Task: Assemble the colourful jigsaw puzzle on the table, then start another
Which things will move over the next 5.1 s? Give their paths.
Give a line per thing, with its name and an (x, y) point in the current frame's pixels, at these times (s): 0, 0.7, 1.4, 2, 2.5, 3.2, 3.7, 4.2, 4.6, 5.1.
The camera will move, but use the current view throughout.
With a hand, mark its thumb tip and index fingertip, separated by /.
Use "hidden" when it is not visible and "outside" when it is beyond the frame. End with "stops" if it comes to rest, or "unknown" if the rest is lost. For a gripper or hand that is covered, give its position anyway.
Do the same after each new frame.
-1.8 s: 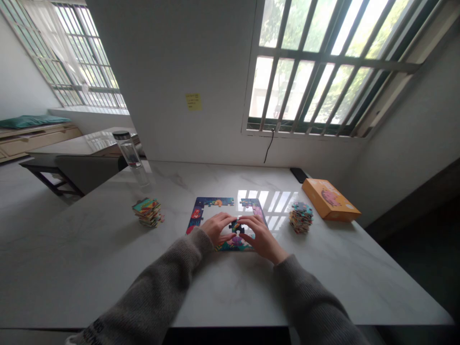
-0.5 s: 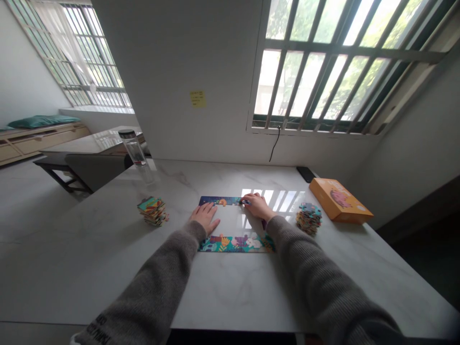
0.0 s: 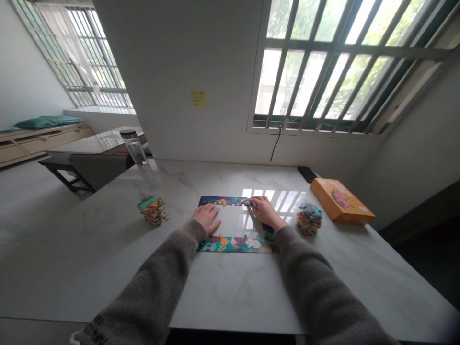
small stack of jigsaw pieces: (310, 210) (310, 210) (310, 210) (310, 210) (310, 210) (310, 210) (313, 211) (313, 212) (315, 213) (248, 222)
left hand: (219, 221)/(219, 210) (243, 204)/(246, 198) (242, 204)/(245, 203) (242, 205)/(245, 203) (210, 200)/(209, 195) (203, 212)/(204, 204) (217, 215)/(222, 212) (223, 220)/(227, 216) (222, 220)/(227, 216) (233, 217)/(238, 211)
right hand: (253, 205)/(247, 202) (252, 209)/(248, 204) (252, 209)/(248, 204) (252, 209)/(248, 204) (253, 210)/(249, 204) (257, 209)/(250, 205) (313, 209)/(312, 207) (309, 214)/(313, 211) (318, 212)/(316, 208) (257, 227)/(247, 222)

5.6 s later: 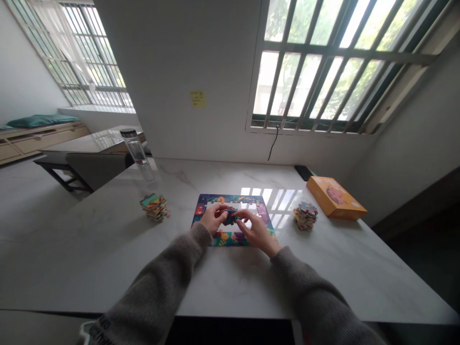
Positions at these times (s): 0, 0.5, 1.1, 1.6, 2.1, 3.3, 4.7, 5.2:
small stack of jigsaw pieces: (231, 217) (233, 217) (234, 216) (236, 218) (246, 261) (241, 264) stops
left hand: (230, 213)/(230, 209) (228, 221)/(234, 209) (234, 214)/(232, 206) (236, 222)/(235, 209) (244, 258)/(252, 252) (232, 239)/(236, 231) (228, 228)/(229, 211) (228, 228)/(229, 215)
right hand: (238, 222)/(234, 217) (241, 218)/(238, 212) (237, 223)/(238, 210) (239, 225)/(243, 215) (256, 212)/(254, 206) (251, 215)/(248, 209) (236, 225)/(237, 214) (241, 229)/(238, 216)

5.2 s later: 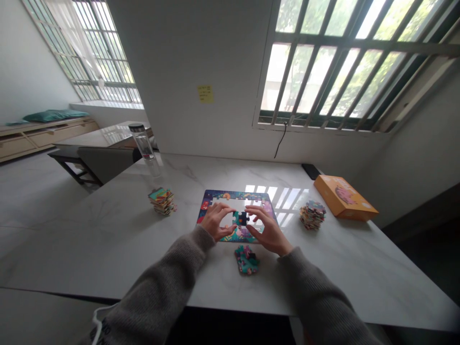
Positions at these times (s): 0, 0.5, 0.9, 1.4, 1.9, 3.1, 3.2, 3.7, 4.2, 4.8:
teal and navy jigsaw piece: (241, 218) (241, 220) (242, 221) (271, 207) (251, 214) (248, 213) (248, 213) (248, 213) (249, 213) (258, 203)
left hand: (234, 224)/(235, 211) (215, 209)/(220, 203) (220, 217)/(223, 218) (219, 216)/(223, 216) (222, 220)/(226, 220) (225, 224)/(229, 224) (226, 224)/(229, 224) (234, 220)/(237, 218) (247, 218)/(249, 209) (258, 208)/(260, 202)
right hand: (248, 225)/(244, 212) (244, 228)/(241, 217) (244, 228)/(243, 220) (275, 212)/(274, 205) (264, 216)/(254, 212) (269, 216)/(260, 212) (268, 216)/(260, 214) (271, 216)/(262, 216) (267, 216)/(262, 216) (266, 215)/(264, 218)

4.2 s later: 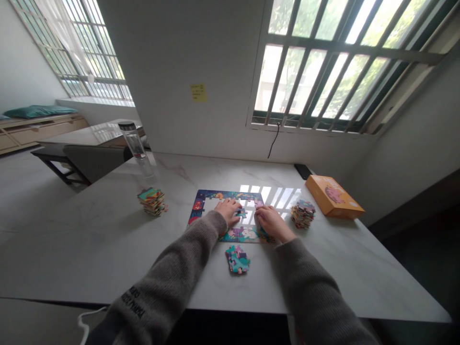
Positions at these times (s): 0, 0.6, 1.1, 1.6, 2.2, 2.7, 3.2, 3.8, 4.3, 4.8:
teal and navy jigsaw piece: (241, 213) (251, 203) (251, 204) (251, 203) (249, 204) (246, 207) (246, 208) (246, 209) (250, 209) (250, 210)
left hand: (239, 218)/(241, 209) (250, 207)/(252, 202) (249, 207)/(251, 203) (248, 205)/(251, 200) (249, 211)/(249, 199) (241, 210)/(242, 206) (241, 213)/(239, 206) (246, 220)/(241, 207) (250, 215)/(252, 206) (250, 217)/(253, 207)
right hand: (259, 215)/(254, 216) (258, 215)/(256, 218) (257, 214)/(253, 210) (257, 215)/(252, 210) (256, 215)/(252, 211) (256, 215)/(252, 211) (258, 214)/(253, 209) (265, 213)/(255, 206) (270, 215)/(261, 209) (269, 219)/(258, 217)

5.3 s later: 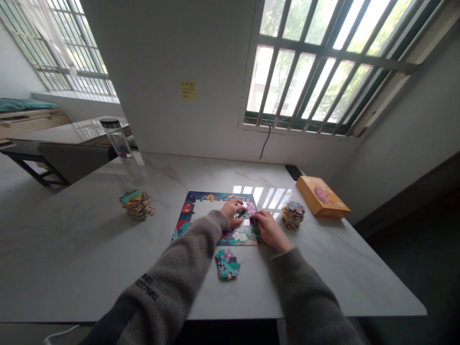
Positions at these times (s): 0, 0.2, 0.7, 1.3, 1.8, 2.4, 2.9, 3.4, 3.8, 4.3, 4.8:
teal and navy jigsaw piece: (242, 212) (242, 211) (236, 210) stops
teal green jigsaw piece: (228, 264) (228, 264) (228, 264) (228, 264) (228, 262) (237, 213) (231, 216) (234, 220) (235, 222) (222, 208) (214, 216)
left hand: (242, 218)/(247, 211) (242, 218)/(247, 213) (235, 215)/(239, 211) (226, 220)/(231, 214) (225, 223)/(229, 219) (231, 213)/(229, 220) (229, 209)/(225, 215) (232, 213)/(231, 217) (234, 223)/(236, 216) (219, 205)/(221, 201) (210, 209)/(207, 214)
right hand: (259, 220)/(249, 220) (259, 220)/(249, 218) (256, 220)/(249, 218) (249, 226)/(243, 223) (231, 281)/(231, 264) (237, 222)/(237, 209) (245, 218)/(241, 211) (239, 220)/(237, 215) (242, 217)/(240, 211) (245, 219)/(239, 217) (245, 221)/(239, 217)

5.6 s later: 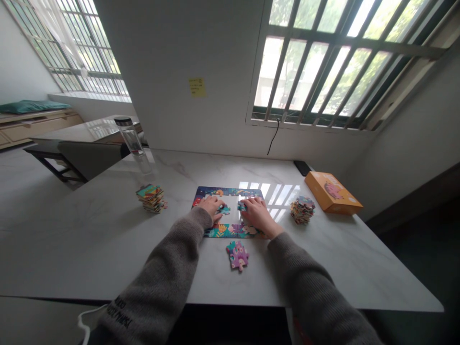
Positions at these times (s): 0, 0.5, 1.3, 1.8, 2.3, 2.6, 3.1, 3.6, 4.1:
pink and purple jigsaw piece: (239, 256) (239, 256) (239, 256) (241, 255) (242, 254) (253, 216) (252, 210) (250, 211) (246, 210)
left hand: (220, 214)/(224, 206) (225, 210)/(224, 203) (229, 215)/(229, 204) (234, 220)/(239, 216) (233, 218)/(239, 212) (233, 216)/(235, 213) (230, 216)/(237, 215) (237, 214)/(241, 208) (235, 213)/(236, 208)
right hand: (243, 211)/(240, 202) (246, 214)/(242, 204) (242, 214)/(239, 207) (242, 266)/(237, 254) (248, 261)/(237, 246) (255, 220)/(247, 207) (253, 214)/(250, 208) (255, 214)/(249, 212) (251, 214)/(244, 210)

